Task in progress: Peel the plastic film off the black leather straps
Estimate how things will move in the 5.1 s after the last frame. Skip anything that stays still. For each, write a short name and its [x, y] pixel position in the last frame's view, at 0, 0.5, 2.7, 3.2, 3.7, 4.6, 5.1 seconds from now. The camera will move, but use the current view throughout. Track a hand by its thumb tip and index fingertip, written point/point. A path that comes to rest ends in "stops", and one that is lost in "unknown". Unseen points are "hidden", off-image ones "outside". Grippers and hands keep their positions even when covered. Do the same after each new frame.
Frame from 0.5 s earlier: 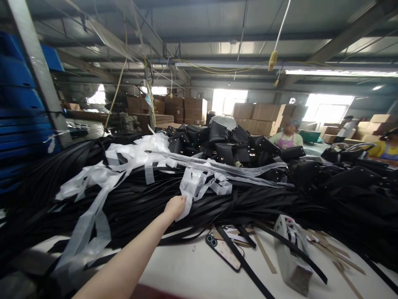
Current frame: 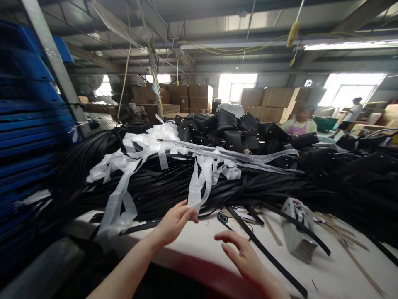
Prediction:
translucent plastic film sleeve: [195, 193] [185, 258] [188, 228] [155, 272] [161, 268] [183, 272] [182, 264]
right hand: [222, 245]/[216, 240] [189, 216]/[187, 219] [186, 215]/[185, 225] outside [180, 298]/outside [196, 231]/[195, 234] [185, 251]/[189, 257]

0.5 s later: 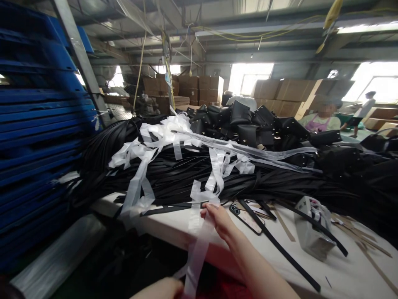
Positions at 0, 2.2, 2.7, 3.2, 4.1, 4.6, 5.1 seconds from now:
translucent plastic film sleeve: [201, 241] [204, 214] [176, 250] [180, 247] [200, 252] [201, 246] [197, 245]
right hand: [205, 204]/[203, 206] [203, 202]/[201, 212] [191, 293]/[186, 296] [195, 274]/[193, 277] [212, 218]/[210, 221] [202, 235]/[206, 241] unknown

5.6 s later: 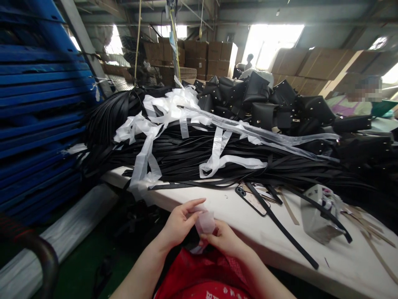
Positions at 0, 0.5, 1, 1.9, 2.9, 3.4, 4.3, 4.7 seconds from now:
translucent plastic film sleeve: [205, 224] [204, 229] [204, 228] [211, 223] [208, 222] [208, 230] [206, 219] [191, 213]
left hand: [200, 213]/[203, 197] [204, 217]/[199, 197] [200, 207]/[192, 193] [204, 210]/[201, 208] [203, 213]/[198, 202] [208, 217]/[203, 218] [213, 222]/[215, 217] [199, 213]/[198, 213]
right hand: [201, 237]/[199, 236] [200, 238]/[196, 243] [201, 232]/[199, 238] [209, 219]/[204, 231] [206, 224]/[204, 234] [206, 228]/[202, 233] [205, 225]/[206, 233] [228, 185]/[231, 183]

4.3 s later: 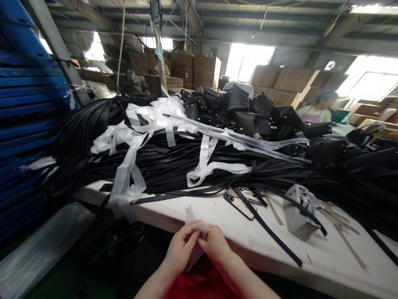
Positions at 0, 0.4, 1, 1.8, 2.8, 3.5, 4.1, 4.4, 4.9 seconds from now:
translucent plastic film sleeve: [195, 231] [179, 226] [179, 224] [194, 263] [190, 245] [190, 255] [191, 261] [190, 260] [199, 258]
pair of black leather straps with holes: [178, 194] [178, 194] [193, 196] [211, 205] [219, 208] [230, 207] [235, 200] [235, 201] [235, 205]
left hand: [202, 233]/[204, 227] [187, 225]/[186, 225] [186, 232]/[183, 235] [198, 284]/[194, 292] [199, 257]/[196, 267] [196, 268]/[188, 283] [200, 267]/[201, 268] [201, 263]/[201, 261] [206, 264]/[208, 261]
right hand: [194, 237]/[195, 246] [216, 193]/[219, 190] [210, 186]/[210, 188] [210, 192]/[206, 194] [214, 203]/[207, 205] [231, 195]/[225, 195] [230, 196]/[225, 194] [231, 196]/[226, 194] [229, 201]/[223, 199]

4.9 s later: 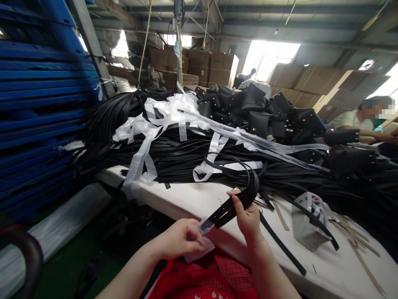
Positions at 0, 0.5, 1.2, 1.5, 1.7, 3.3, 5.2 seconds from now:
pair of black leather straps with holes: [240, 201] [239, 202] [235, 205] [235, 202] [240, 200] [248, 210] hidden
left hand: [206, 251]/[209, 249] [210, 257]/[213, 257] [212, 251]/[211, 253] [213, 249]/[213, 251] [210, 250]/[213, 252] [206, 234]/[206, 237] unknown
right hand: [234, 197]/[229, 194] [230, 201]/[224, 197] [226, 204]/[221, 200] [226, 203]/[221, 198] [229, 201]/[226, 197] [269, 198]/[248, 198] unknown

